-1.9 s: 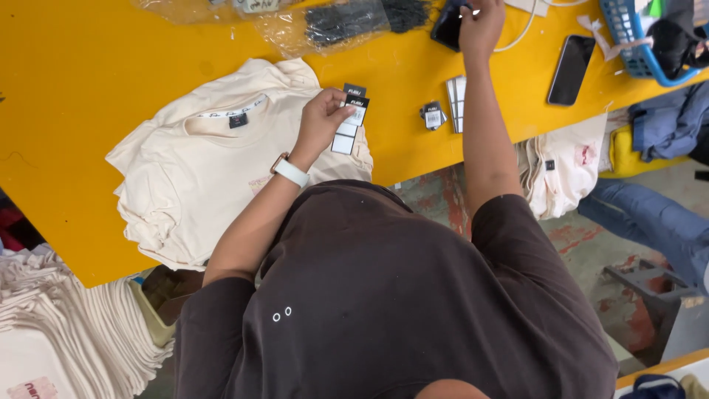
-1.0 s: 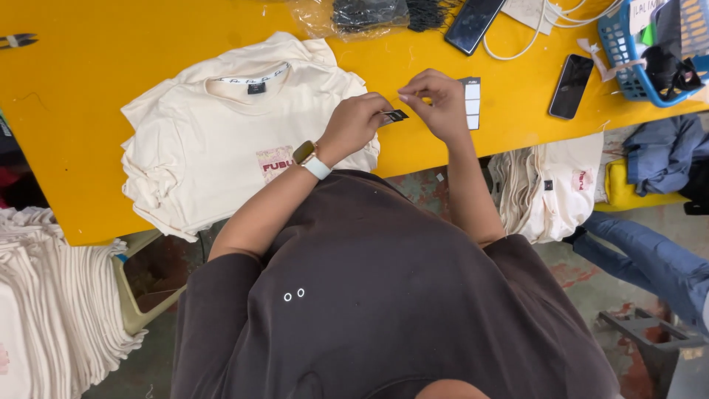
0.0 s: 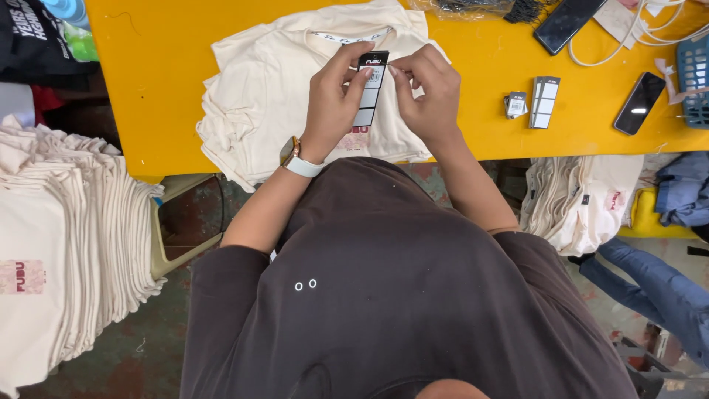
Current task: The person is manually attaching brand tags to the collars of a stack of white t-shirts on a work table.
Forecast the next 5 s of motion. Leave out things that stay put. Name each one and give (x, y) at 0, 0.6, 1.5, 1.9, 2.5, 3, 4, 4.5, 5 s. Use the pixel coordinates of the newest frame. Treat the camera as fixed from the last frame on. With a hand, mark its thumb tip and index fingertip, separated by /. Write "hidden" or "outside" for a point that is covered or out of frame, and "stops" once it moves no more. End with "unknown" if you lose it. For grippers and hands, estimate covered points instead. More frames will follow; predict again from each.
pair of black and white FUBU hang tags: (369, 88) (353, 73) (359, 97) (309, 43) (319, 36) (321, 47) (349, 92) stops
thin black tag string: (390, 67) (356, 63) (359, 61) (357, 55) (354, 43) (362, 37) (366, 59) (359, 56) (364, 66)
left hand: (368, 68)/(370, 46) (347, 75)/(355, 57) (349, 94)/(351, 90) (335, 61)/(344, 66) (333, 54)/(341, 67) (335, 61)/(342, 73) (343, 54)/(347, 57) (349, 71)/(354, 69) (377, 108)/(375, 108)
right hand: (396, 63)/(393, 72) (364, 65)/(362, 72) (360, 45)/(363, 45) (368, 32)/(367, 19) (352, 43)/(356, 41) (365, 23)/(380, 20) (371, 60)/(374, 45) (374, 60)/(354, 39) (366, 58)/(363, 39)

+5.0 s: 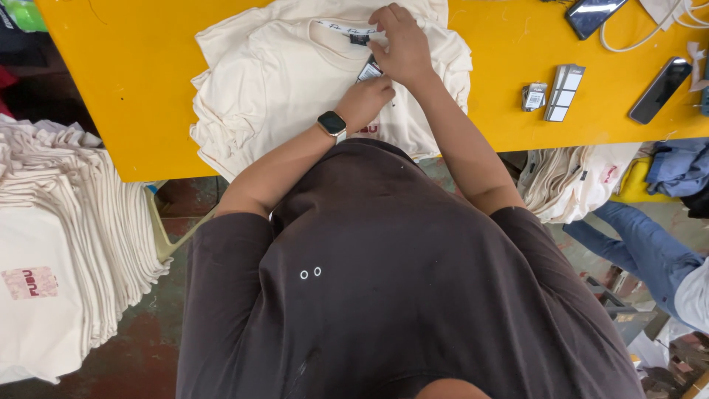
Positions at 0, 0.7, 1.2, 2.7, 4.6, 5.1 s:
cream FUBU t-shirt: (321, 94) (321, 94) (321, 94) (321, 94) hidden (122, 294)
thin black tag string: (373, 53) (340, 41) (345, 43) hidden hidden hidden
left hand: (386, 98)/(384, 99) (339, 46)/(340, 52) (341, 46)/(345, 53) (320, 56)/(333, 67) unknown
right hand: (376, 46)/(374, 26) (346, 37)/(343, 35) (355, 36)/(346, 38) (328, 53)/(319, 57) unknown

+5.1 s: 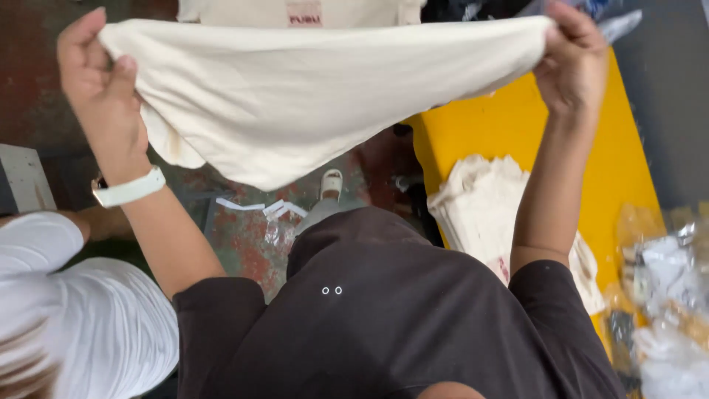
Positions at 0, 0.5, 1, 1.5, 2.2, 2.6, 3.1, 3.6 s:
cream FUBU t-shirt: (305, 89) (306, 2) stops
small FUBU barcode tag: outside outside outside outside outside (552, 381) (549, 393) outside
left hand: (131, 51)/(98, 21) outside (256, 22)/(257, 8) (483, 223)/(491, 225) (497, 357)/(496, 354) (551, 381)/(546, 375) (549, 390)/(546, 382) outside
right hand: (542, 25)/(552, 5) outside (454, 106)/(454, 96) (522, 370)/(526, 366) outside outside outside outside

